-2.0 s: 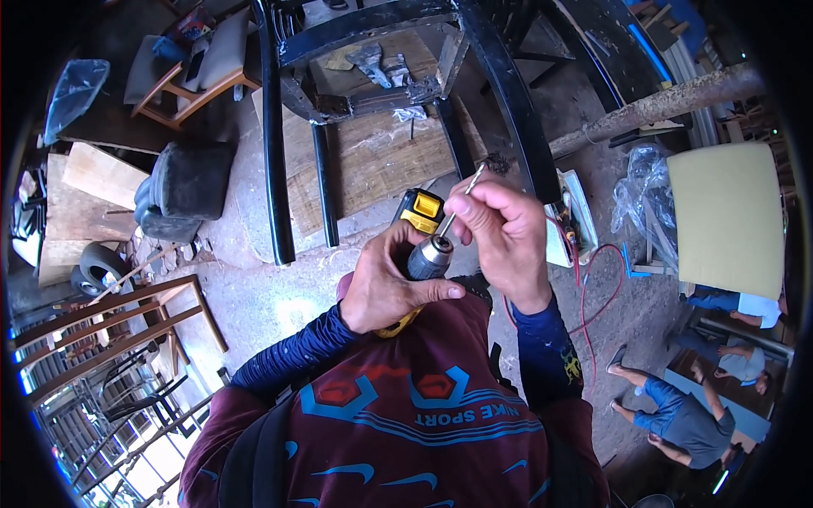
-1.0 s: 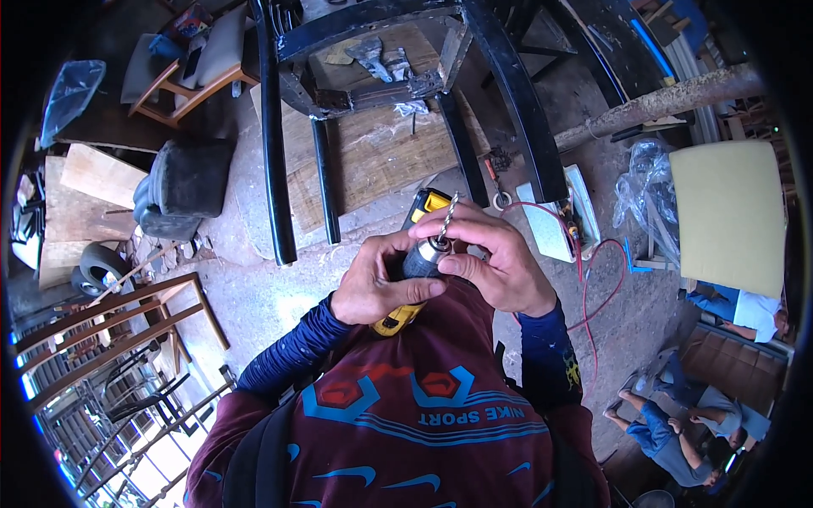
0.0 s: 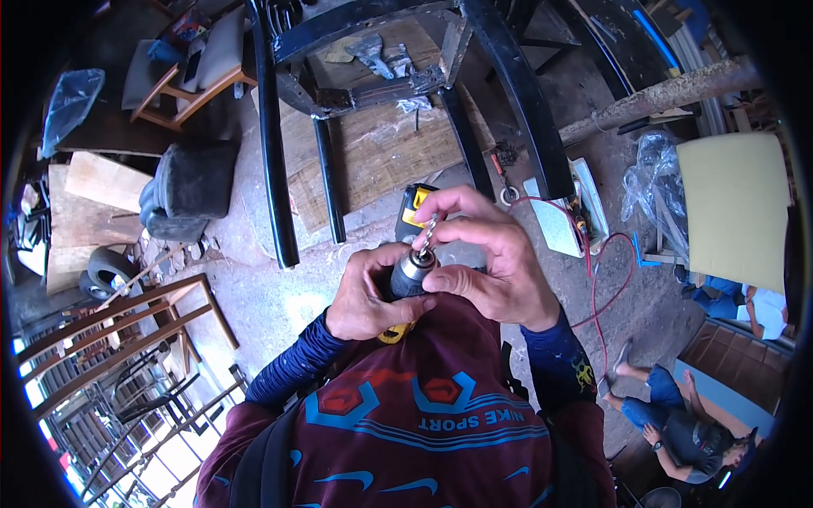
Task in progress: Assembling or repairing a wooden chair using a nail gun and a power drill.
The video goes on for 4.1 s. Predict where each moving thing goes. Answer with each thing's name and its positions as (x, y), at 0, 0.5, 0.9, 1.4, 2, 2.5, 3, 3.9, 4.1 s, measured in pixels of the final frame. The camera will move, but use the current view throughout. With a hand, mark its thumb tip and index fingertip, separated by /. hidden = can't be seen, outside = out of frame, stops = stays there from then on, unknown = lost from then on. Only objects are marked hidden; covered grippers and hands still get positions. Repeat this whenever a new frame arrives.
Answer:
yellow and black cordless drill: (408, 274) (414, 270) (415, 262) (411, 261) (414, 253) (418, 265) (414, 267) stops
metal twist drill bit: (429, 235) (460, 223) (447, 217) (440, 227) (438, 218) (447, 241) (442, 235) (439, 238) (427, 231)
left hand: (429, 302)/(430, 270) (442, 307)/(445, 273) (440, 300)/(443, 263) (432, 301)/(441, 257) (424, 301)/(436, 257) (421, 308)/(440, 261) (417, 311)/(443, 267) (417, 308)/(441, 254) (415, 296)/(435, 242)
right hand: (419, 279)/(421, 240) (451, 221)/(435, 224) (431, 231)/(419, 232) (422, 282)/(402, 229) (404, 296)/(395, 219) (415, 305)/(396, 240) (407, 302)/(402, 241) (412, 296)/(398, 240) (398, 289)/(397, 233)

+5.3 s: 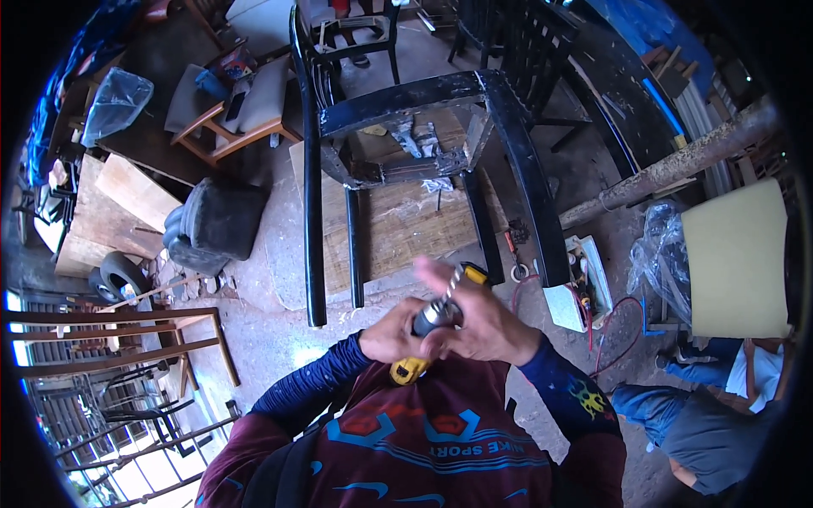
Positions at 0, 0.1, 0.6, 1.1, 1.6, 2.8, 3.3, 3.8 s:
yellow and black cordless drill: (426, 329) (411, 321) (399, 367) (425, 366) (403, 339) (535, 357) (536, 369) (534, 386)
metal twist drill bit: (452, 283) (429, 241) (419, 243) (410, 244) (401, 245) (473, 254) (473, 276) (462, 310)
left hand: (443, 351)/(451, 325) (437, 319)/(440, 309) (432, 380)/(438, 353) (459, 353)/(457, 345) (422, 310)/(425, 305) (518, 380)/(531, 313) (522, 395)/(518, 357) (522, 417)/(535, 379)
right hand: (435, 345)/(430, 279) (469, 296)/(479, 257) (422, 335)/(435, 328) (446, 317)/(449, 307) (440, 333)/(423, 304) (491, 373)/(486, 370) (495, 391)/(494, 378) (494, 402)/(493, 400)

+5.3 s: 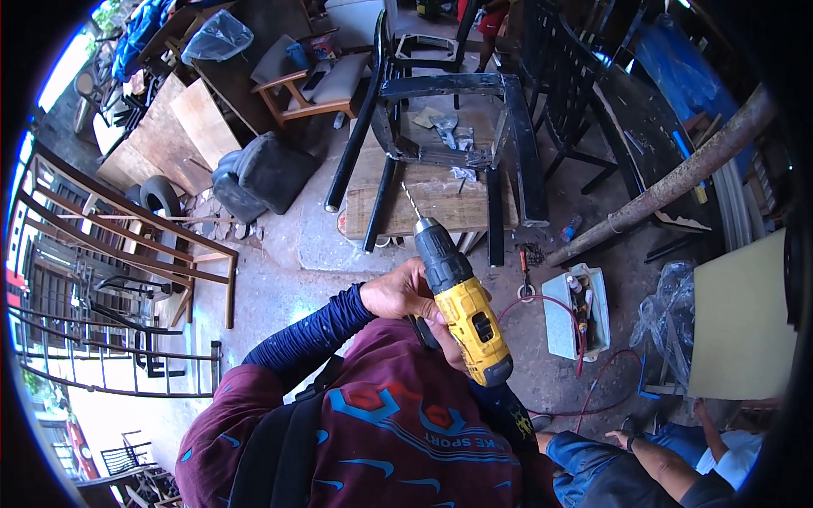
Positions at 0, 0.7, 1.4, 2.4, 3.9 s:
yellow and black cordless drill: (460, 305) (444, 305) (432, 314) (498, 179) (476, 226)
metal twist drill bit: (412, 201) (389, 211) (377, 224) (411, 118) (409, 148)
left hand: (444, 319)/(465, 295) (423, 325)/(457, 284) (417, 341)/(454, 302) (476, 172)/(488, 172) (463, 243)/(475, 234)
right hand: (438, 314)/(444, 299) (426, 306)/(434, 287) (428, 300)/(419, 289) (469, 195)/(466, 199) (447, 257)/(451, 259)

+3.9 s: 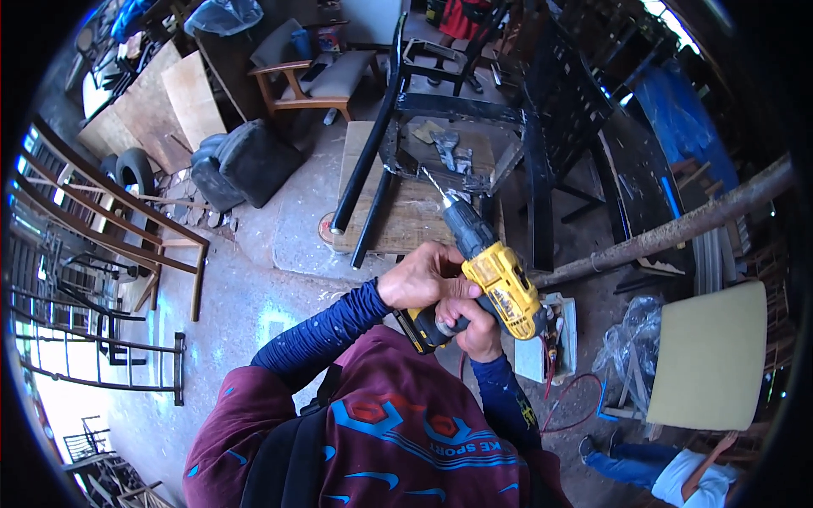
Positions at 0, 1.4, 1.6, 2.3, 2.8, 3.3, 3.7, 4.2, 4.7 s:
yellow and black cordless drill: (490, 272) (419, 263) (443, 269) (524, 322) (545, 340) (523, 328) (516, 335) (546, 349) (640, 310)
metal twist drill bit: (433, 180) (372, 164) (404, 170) (524, 229) (549, 252) (520, 245) (511, 250) (532, 268) (628, 222)
left hand: (479, 290)/(488, 280) (391, 246)/(424, 220) (414, 251)/(448, 225) (522, 321)/(547, 289) (565, 342)/(574, 308) (544, 288)/(542, 273) (546, 296)/(542, 284) (587, 307)/(578, 304) (656, 264)/(655, 241)
right hand: (456, 297)/(460, 300) (397, 284)/(400, 263) (450, 270)/(439, 254) (556, 302)/(548, 284) (560, 320)/(549, 303) (538, 321)/(524, 305) (524, 322)/(507, 306) (517, 349)/(490, 337) (606, 324)/(598, 318)

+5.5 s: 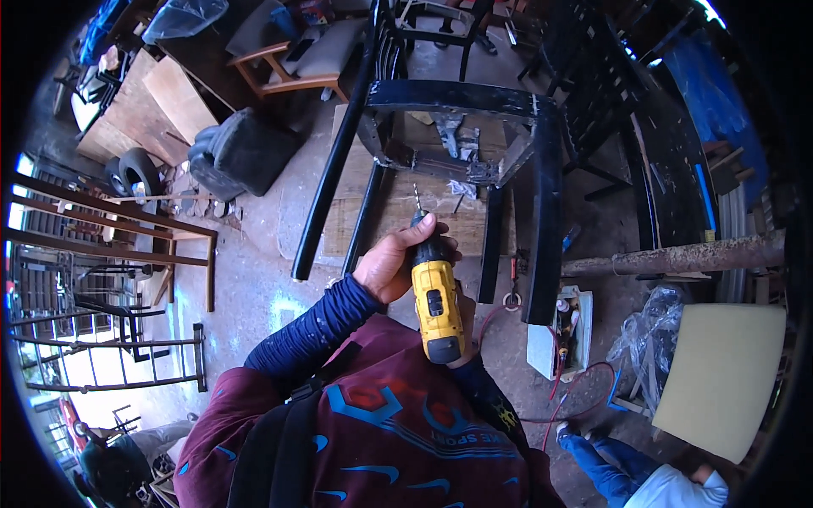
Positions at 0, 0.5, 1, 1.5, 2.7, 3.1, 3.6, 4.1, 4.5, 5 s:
yellow and black cordless drill: (436, 292) (406, 308) (475, 269) (453, 273) (420, 286) (450, 316) (479, 457) (461, 506) (478, 497) (547, 482)
metal twist drill bit: (417, 196) (386, 205) (444, 190) (422, 195) hidden hidden (545, 445) (518, 498) (532, 483) (583, 462)
left hand: (427, 215)/(446, 229) (388, 255)/(403, 247) (437, 283)/(452, 271) (433, 274)/(443, 265) (395, 277)/(434, 282) (440, 288)/(457, 300) (477, 461)/(489, 453) (455, 503)/(461, 503) (473, 491)/(477, 492) (536, 483)/(541, 483)
right hand: (431, 295)/(424, 287) (393, 313)/(400, 299) (443, 278)/(441, 269) (417, 296)/(416, 306) (393, 308)/(413, 284) (432, 347)/(454, 334) (467, 457)/(483, 451) outside (473, 500)/(487, 496) (539, 488)/(547, 482)

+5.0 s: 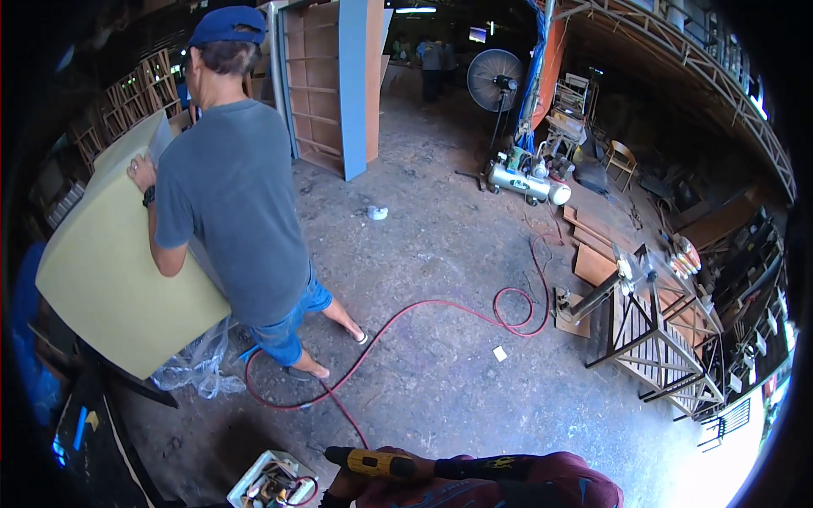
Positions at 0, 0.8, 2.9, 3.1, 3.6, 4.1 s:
yellow and black cordless drill: (368, 462) (451, 274) (445, 431) (427, 473) outside outside
metal twist drill bit: (316, 451) (412, 243) (453, 496) outside outside outside
left hand: (381, 474)/(375, 457) (448, 282)/(452, 271) (465, 429)/(424, 440) (446, 472)/(412, 483) outside outside
right hand: (381, 478)/(368, 458) (442, 293)/(437, 285) (447, 429)/(442, 442) (430, 486)/(418, 501) outside outside

